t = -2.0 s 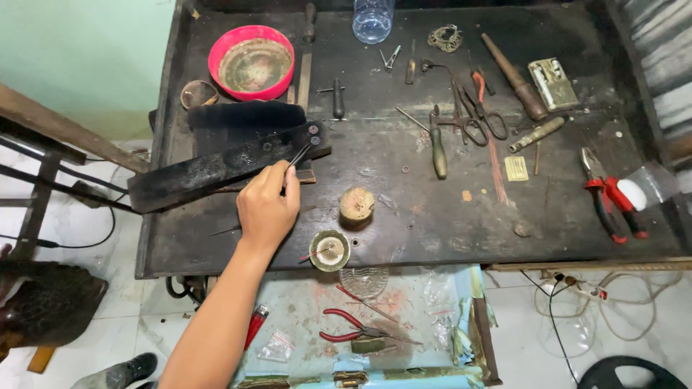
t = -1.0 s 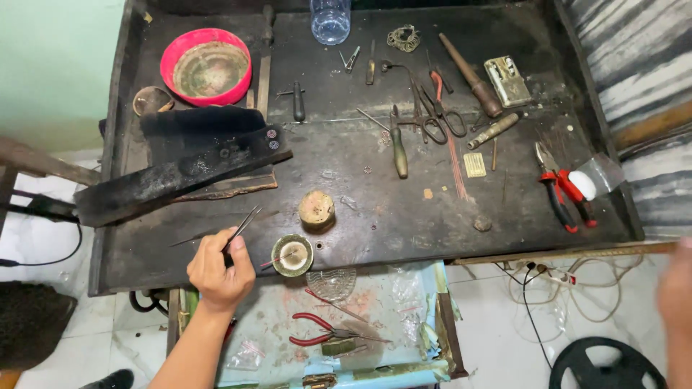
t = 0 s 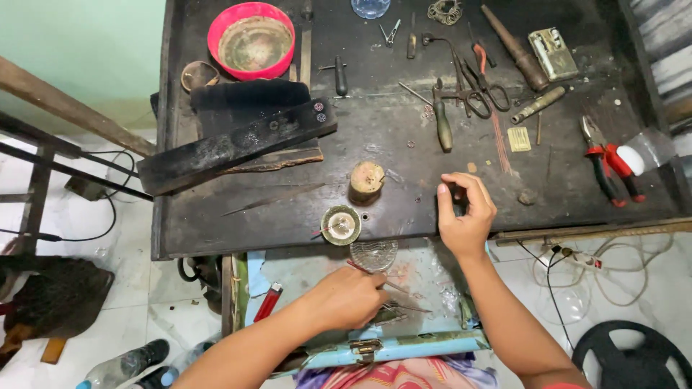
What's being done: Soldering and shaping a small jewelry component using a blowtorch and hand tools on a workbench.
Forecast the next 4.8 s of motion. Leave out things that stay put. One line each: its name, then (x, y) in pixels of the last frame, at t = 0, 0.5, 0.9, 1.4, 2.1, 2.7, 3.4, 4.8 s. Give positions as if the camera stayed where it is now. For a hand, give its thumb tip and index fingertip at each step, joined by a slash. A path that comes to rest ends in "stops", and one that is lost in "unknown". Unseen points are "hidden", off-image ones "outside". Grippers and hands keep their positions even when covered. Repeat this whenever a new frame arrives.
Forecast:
metal tweezers: (346, 267) (372, 298) (370, 292) (360, 290) (339, 286) stops
small green bowl with brush: (341, 225) (341, 225) (341, 225) (341, 225) (341, 215) (340, 218) (275, 199) (251, 217)
tiny round jewelry component: (411, 144) (411, 144) (411, 144) (411, 144) (411, 144) (411, 144) (411, 144) (408, 158)
left hand: (376, 303)/(373, 299) (355, 289)/(350, 291) (337, 292)/(334, 290) (334, 293)/(331, 291) (361, 236)/(346, 194) (348, 236)/(345, 191) (288, 217)/(270, 165) (356, 288)/(349, 290)
right hand: (444, 188)/(445, 180) (431, 186)/(435, 169) (434, 187)/(438, 169) (433, 194)/(431, 172) (419, 190)/(420, 177) (423, 191)/(417, 186) (416, 196)/(416, 190) (414, 164)/(405, 152)

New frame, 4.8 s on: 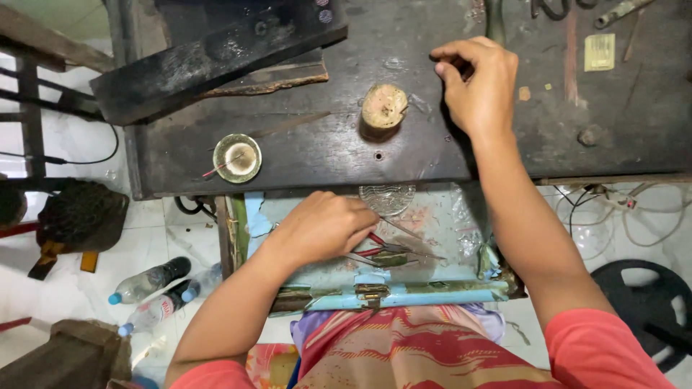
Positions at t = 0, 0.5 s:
needle file with reddish handle: (399, 227) (405, 212)
tiny round jewelry component: (437, 62) (441, 46)
left hand: (367, 228)/(359, 229) (383, 216)/(374, 217)
right hand: (446, 71)/(436, 53) (445, 56)/(443, 37)

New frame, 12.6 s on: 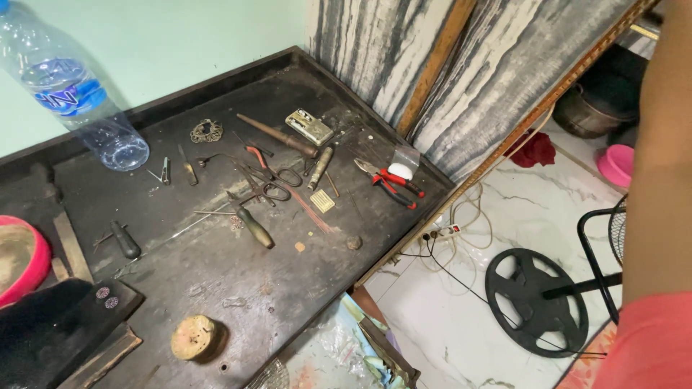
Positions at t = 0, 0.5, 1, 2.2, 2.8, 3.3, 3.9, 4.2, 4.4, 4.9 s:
needle file with reddish handle: hidden hidden outside (138, 380) (144, 365) (137, 365) (149, 351) (149, 337) (152, 350) (149, 339)
tiny round jewelry component: hidden hidden hidden (165, 290) (176, 319) (176, 316) (174, 319) (172, 321) (173, 320) (167, 321)

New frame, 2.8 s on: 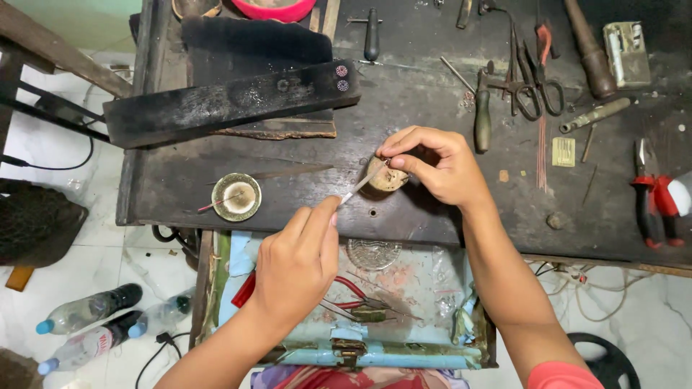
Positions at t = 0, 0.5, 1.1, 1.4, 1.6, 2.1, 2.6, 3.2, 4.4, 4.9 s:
needle file with reddish handle: (360, 185) (360, 182) (370, 177) (376, 164) (371, 178) (374, 165) (367, 181) (363, 182) (379, 161) (365, 181)
left hand: (330, 216)/(342, 199) (329, 211)/(344, 196) (352, 211)/(367, 191) (361, 199)/(378, 182) (349, 211)/(367, 191) (351, 201)/(371, 179) (343, 213)/(363, 192) (334, 213)/(355, 194) (353, 194)/(378, 174) (333, 210)/(355, 192)

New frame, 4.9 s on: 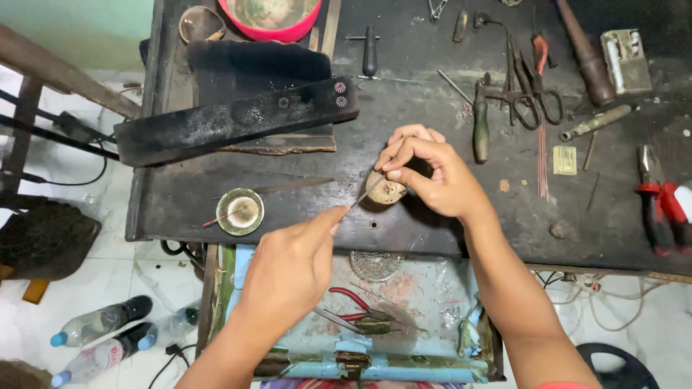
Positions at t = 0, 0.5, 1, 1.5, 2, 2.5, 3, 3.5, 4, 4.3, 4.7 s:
needle file with reddish handle: (364, 194) (374, 174) (360, 194) (372, 177) (364, 191) (375, 181) (368, 190) (372, 182) (365, 192) (371, 183) (364, 193)
left hand: (334, 223)/(355, 206) (349, 202)/(371, 186) (332, 222)/(350, 206) (343, 207)/(367, 190) (336, 225)/(351, 204) (345, 218)/(365, 197) (339, 222)/(362, 205) (353, 209)/(368, 195) (334, 226)/(359, 213) (346, 212)/(370, 201) (338, 229)/(356, 214)

